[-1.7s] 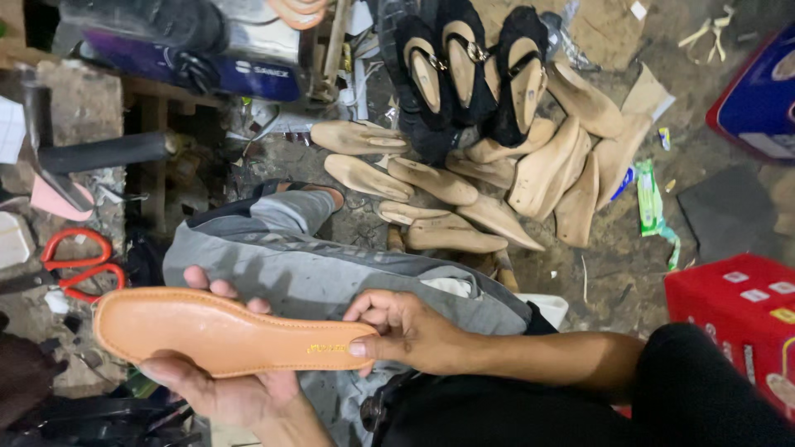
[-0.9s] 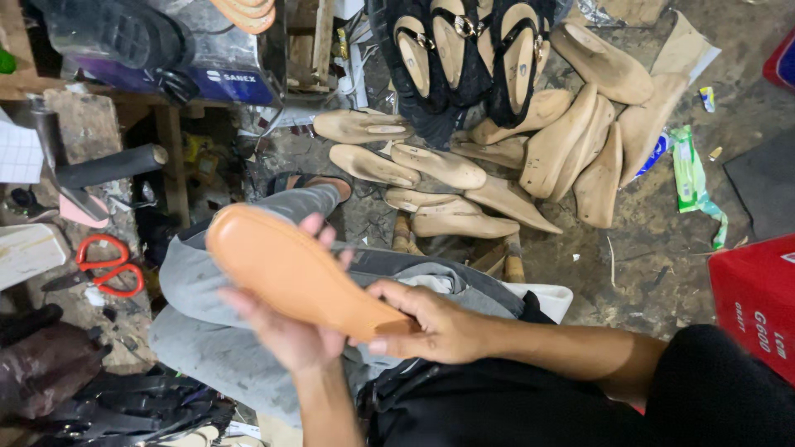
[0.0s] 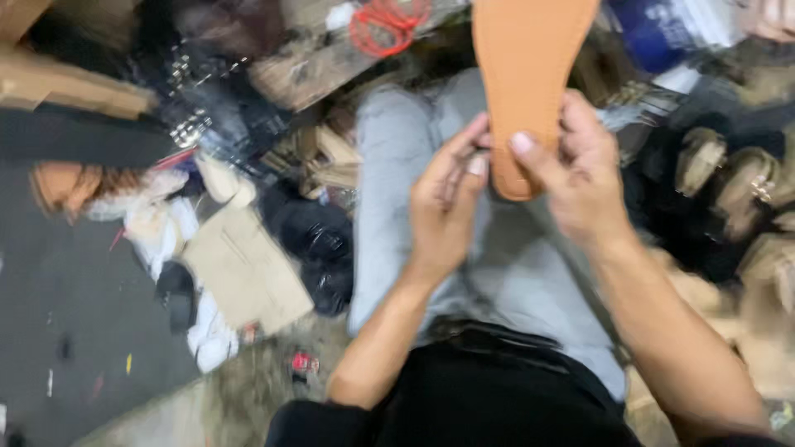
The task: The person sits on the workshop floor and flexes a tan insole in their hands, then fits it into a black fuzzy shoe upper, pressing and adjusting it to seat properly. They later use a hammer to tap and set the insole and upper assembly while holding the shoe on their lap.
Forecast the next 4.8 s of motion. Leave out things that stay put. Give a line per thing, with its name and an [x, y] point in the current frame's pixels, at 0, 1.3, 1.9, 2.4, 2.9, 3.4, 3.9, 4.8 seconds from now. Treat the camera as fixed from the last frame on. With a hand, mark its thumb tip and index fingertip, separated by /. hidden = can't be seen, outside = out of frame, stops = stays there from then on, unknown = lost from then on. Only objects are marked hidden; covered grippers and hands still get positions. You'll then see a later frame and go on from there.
tan insole: [528, 68] [407, 83] [397, 99] [391, 113] [383, 101] [392, 79] [414, 183] [306, 221]
wooden shoe last: hidden hidden hidden [375, 283] [388, 279] [362, 304] [365, 203] [422, 165]
stack of black shoe uppers: [311, 236] [305, 249] [295, 264] stops
left hand: [483, 166]/[483, 127] [347, 255]/[338, 258] [359, 257]/[343, 241] [381, 283]/[360, 283] [375, 257]/[373, 266] [351, 291]/[374, 302] [341, 258]/[356, 217] [239, 197]/[271, 141]
right hand: [519, 138]/[522, 104] [407, 147]/[413, 127] [399, 155]/[410, 136] [392, 163]/[400, 140] [389, 164]/[397, 143] [415, 159]/[419, 136] [400, 275]/[401, 207] [455, 219]/[459, 161]

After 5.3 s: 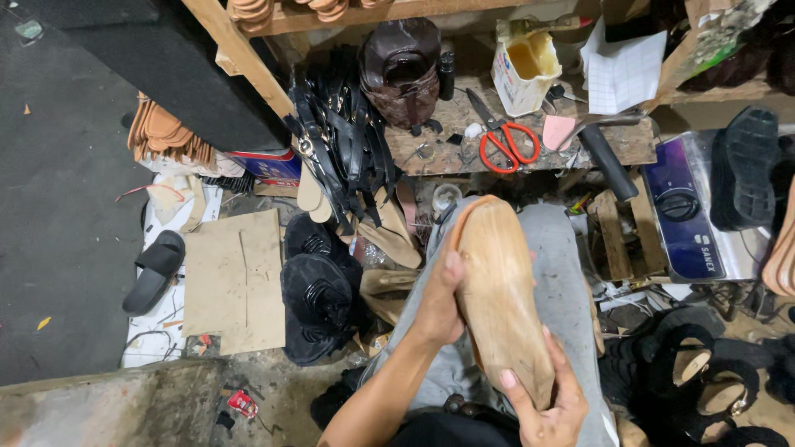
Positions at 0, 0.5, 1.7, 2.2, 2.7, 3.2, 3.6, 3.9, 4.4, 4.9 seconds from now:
tan insole: [462, 223] [464, 255] hidden hidden hidden [488, 209] [477, 220] [555, 221] [532, 221] [510, 223]
wooden shoe last: [501, 298] [504, 318] [463, 244] [465, 241] [489, 262] [501, 283] [520, 255] [551, 248] [541, 214] [514, 215]
left hand: [449, 265]/[481, 218] [506, 309]/[506, 232] [423, 185]/[466, 179] [427, 182]/[467, 179] [438, 206]/[497, 180] [457, 237]/[508, 207] [530, 277]/[515, 200] [544, 259]/[591, 214] [557, 235]/[566, 190] [465, 239]/[453, 194]
right hand: [506, 372]/[543, 331] [500, 383]/[540, 352] [501, 333]/[515, 291] [503, 327]/[516, 288] [516, 368]/[510, 308] [521, 386]/[519, 315] [549, 364]/[523, 310] [616, 295]/[643, 263] [574, 285]/[547, 232] [568, 284]/[509, 224]

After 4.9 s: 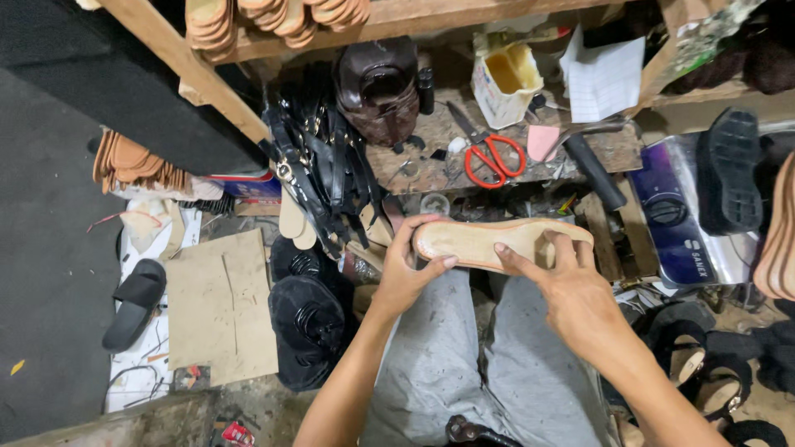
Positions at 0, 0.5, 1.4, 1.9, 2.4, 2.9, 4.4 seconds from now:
tan insole: [499, 243] [485, 250] [484, 255] [498, 255] [542, 241] [505, 251] [499, 254]
wooden shoe last: [503, 236] [491, 230] [488, 230] [500, 242] [543, 230] [531, 234] [500, 234]
left hand: [455, 264]/[439, 217] [441, 274]/[429, 232] [438, 286]/[424, 241] [454, 277]/[437, 231] [456, 273]/[444, 225] [453, 278]/[439, 230] [449, 280]/[438, 235]
right hand: [562, 302]/[498, 245] [538, 236]/[502, 213] [439, 135]/[450, 129] [448, 201]/[449, 197] [460, 264]/[453, 248] [443, 239]/[439, 234] [570, 178]/[600, 129]

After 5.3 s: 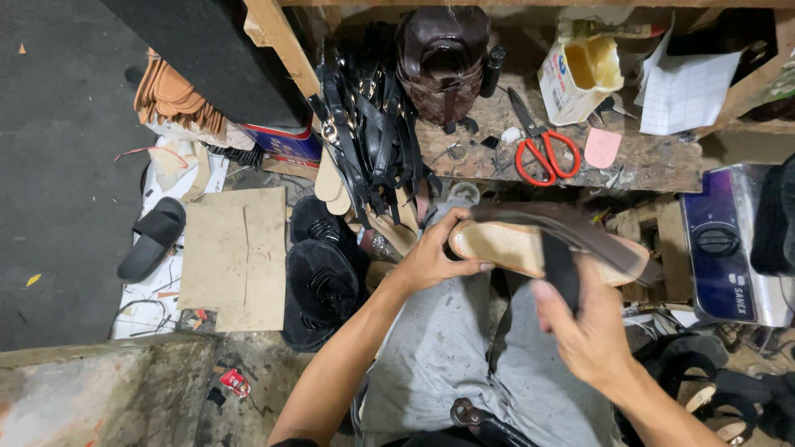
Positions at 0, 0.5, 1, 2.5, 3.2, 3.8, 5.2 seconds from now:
tan insole: [528, 250] [527, 249] [521, 246] [536, 225] [552, 206] hidden hidden
wooden shoe last: [528, 236] [527, 235] [521, 233] [578, 295] [556, 302] [497, 235] [564, 260]
black-handled hammer: [559, 255] [559, 253] [550, 248] [661, 185] stops
left hand: [485, 269]/[480, 220] [486, 266]/[477, 220] [487, 265]/[479, 217] [600, 300]/[580, 222] [564, 308]/[581, 220] [471, 171]/[508, 173] [473, 251]/[478, 232]
right hand: [525, 280]/[539, 272] [533, 272]/[541, 261] [525, 273]/[534, 267] [529, 371]/[584, 326] [507, 400]/[590, 367] [605, 380]/[608, 321] [658, 262]/[635, 261]

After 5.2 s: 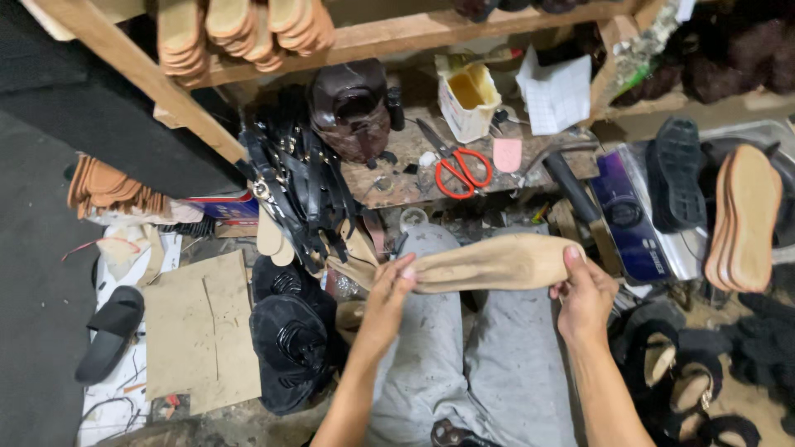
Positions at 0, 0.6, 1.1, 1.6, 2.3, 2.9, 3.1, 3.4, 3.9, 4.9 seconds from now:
black lace shoe upper: hidden hidden hidden [276, 339] [276, 339] [284, 331] [281, 333] [284, 334] [251, 330] [293, 331]
left hand: [410, 275]/[413, 256] [405, 265]/[404, 250] [384, 275]/[391, 264] [317, 361]/[302, 354] [260, 399]/[261, 394] [253, 333]/[243, 336] [252, 338]/[244, 337] [260, 337]/[252, 337] [222, 355]/[221, 349] [327, 340]/[259, 362]
right hand: [573, 249]/[557, 252] [563, 250]/[555, 257] [596, 291]/[616, 284] [557, 319]/[569, 330] [565, 320]/[571, 326] [556, 313]/[559, 316] [555, 312]/[558, 315] [556, 318]/[570, 326] [535, 319]/[544, 324] [301, 328]/[299, 322]

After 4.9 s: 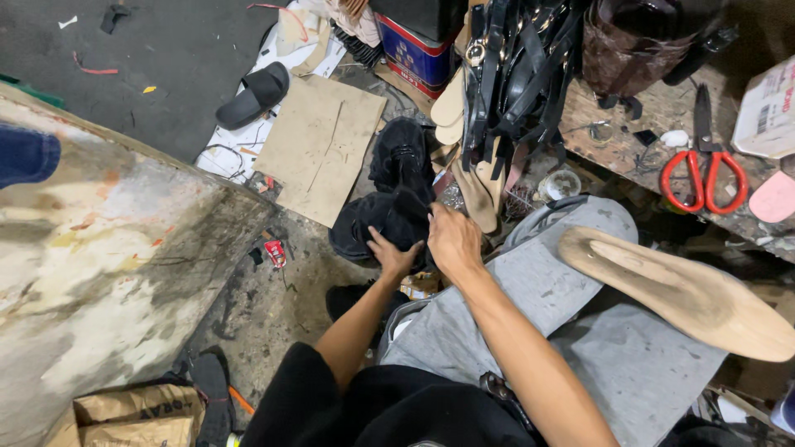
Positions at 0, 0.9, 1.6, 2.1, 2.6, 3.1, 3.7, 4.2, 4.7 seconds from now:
black lace shoe upper: [414, 209] [467, 206] [665, 347] [686, 379] [733, 329] [787, 285] [771, 287] [683, 311] [663, 309]
stack of black shoe uppers: [395, 227] [404, 246] [475, 209] stops
left hand: [429, 234]/[365, 210] [411, 221]/[381, 209] [513, 303]/[514, 286] [532, 292]/[552, 291] [583, 240]/[597, 221] [688, 194]/[717, 124] [647, 218]/[665, 181] [560, 252]/[585, 236] [547, 257]/[565, 239]
right hand: [430, 213]/[430, 206] [507, 209]/[512, 199] outside outside outside outside outside [776, 367]/[779, 386] [772, 374]/[771, 382]

